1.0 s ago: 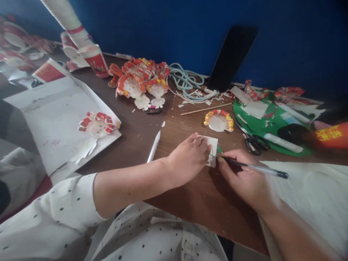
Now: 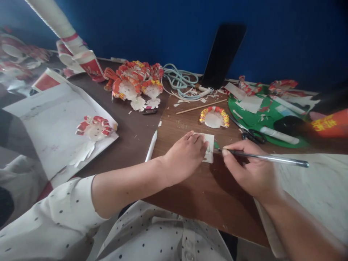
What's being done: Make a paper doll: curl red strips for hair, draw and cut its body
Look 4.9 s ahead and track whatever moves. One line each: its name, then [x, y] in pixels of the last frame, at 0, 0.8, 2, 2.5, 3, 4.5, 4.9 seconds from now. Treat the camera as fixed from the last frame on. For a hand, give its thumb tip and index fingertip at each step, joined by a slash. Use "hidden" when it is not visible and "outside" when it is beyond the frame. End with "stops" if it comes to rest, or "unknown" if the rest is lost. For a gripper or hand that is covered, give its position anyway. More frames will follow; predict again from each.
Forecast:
black pen with clear barrel: [262, 157] [248, 159] [246, 159] [247, 159] [248, 160] [249, 157] [264, 159]
right hand: [223, 152]/[225, 151] [215, 155]/[216, 154] [214, 155]/[216, 155] [214, 155]/[215, 154] [215, 156]/[216, 155] [217, 153]/[218, 156] [222, 152]/[223, 150]

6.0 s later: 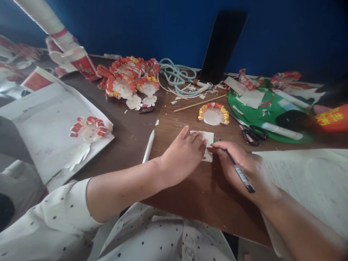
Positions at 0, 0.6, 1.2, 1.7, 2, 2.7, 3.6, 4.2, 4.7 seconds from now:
black pen with clear barrel: [236, 166] [235, 163] [267, 156] [251, 154] [246, 154] [244, 156] [246, 160] [247, 163] [247, 166]
left hand: [199, 152]/[205, 141] [196, 157]/[201, 147] [200, 156]/[201, 151] [200, 157]/[200, 153] [199, 157]/[200, 154] [197, 158]/[198, 155] [196, 160]/[196, 159] [196, 159]/[197, 156] [196, 160]/[198, 156]
right hand: [219, 153]/[213, 145] [221, 157]/[213, 145] [230, 142]/[225, 129] [217, 146]/[217, 142] [214, 147]/[215, 145] [212, 148]/[214, 147] [213, 151]/[216, 152] [213, 154]/[215, 153] [215, 156]/[217, 156]

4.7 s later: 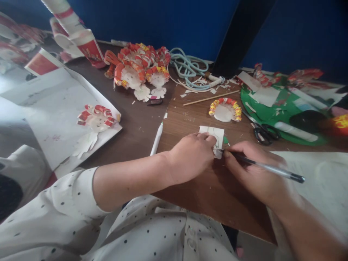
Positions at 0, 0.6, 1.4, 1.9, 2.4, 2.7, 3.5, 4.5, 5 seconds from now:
black pen with clear barrel: [262, 165] [272, 165] [264, 163] [262, 162] [261, 163] [262, 165] [264, 166] [276, 164] [268, 165]

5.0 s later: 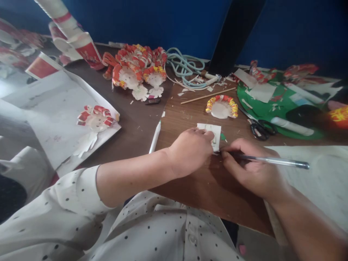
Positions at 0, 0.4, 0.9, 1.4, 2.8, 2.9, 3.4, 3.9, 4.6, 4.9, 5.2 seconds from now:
black pen with clear barrel: [262, 159] [258, 159] [256, 160] [266, 157] [241, 161] [238, 163] [238, 162] [241, 160] [243, 162] [269, 160] [258, 156]
left hand: [204, 150]/[203, 148] [204, 149]/[204, 148] [204, 149]/[203, 149] [206, 149]/[205, 147] [198, 152]/[199, 155] [196, 155]/[196, 157] [198, 160]/[201, 154] [200, 164]/[208, 152] [201, 165]/[210, 154] [203, 164]/[209, 155] [202, 165]/[207, 157]
right hand: [224, 153]/[226, 155] [220, 154]/[221, 154] [217, 154]/[219, 155] [229, 147]/[227, 143] [219, 153]/[218, 146] [218, 154]/[217, 145] [217, 154]/[218, 146] [219, 151]/[218, 144] [218, 151]/[216, 143] [227, 148]/[226, 141] [220, 150]/[219, 147]

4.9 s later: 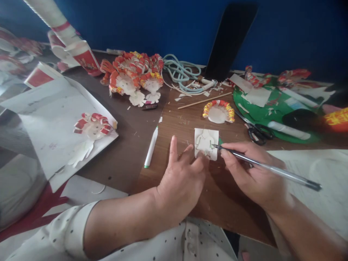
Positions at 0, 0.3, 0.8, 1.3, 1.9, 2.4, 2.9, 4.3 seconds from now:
black pen with clear barrel: [266, 167] [255, 162] [249, 162] [250, 162] [246, 147] [236, 135] [268, 149] [245, 156]
right hand: [224, 154]/[223, 147] [218, 156]/[217, 153] [215, 156]/[214, 153] [215, 158]/[215, 155] [213, 150]/[216, 156] [210, 146]/[213, 152] [225, 147]/[226, 151] [215, 155]/[214, 156]

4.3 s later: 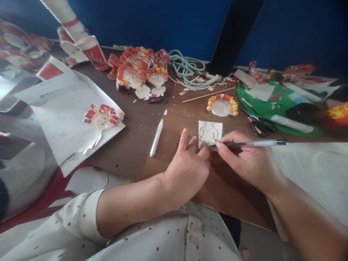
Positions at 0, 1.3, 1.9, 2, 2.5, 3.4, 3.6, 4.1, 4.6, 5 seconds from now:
black pen with clear barrel: [249, 144] [246, 138] [240, 129] [236, 127] [226, 122] [242, 149] [243, 149] [261, 148] [256, 151] [250, 152]
right hand: [219, 144]/[218, 146] [218, 142]/[219, 147] [216, 139]/[218, 145] [216, 138]/[218, 144] [213, 137]/[217, 143] [217, 144]/[214, 139] [217, 143]/[215, 138] [225, 142]/[223, 137] [223, 148]/[222, 148] [219, 149]/[216, 148]

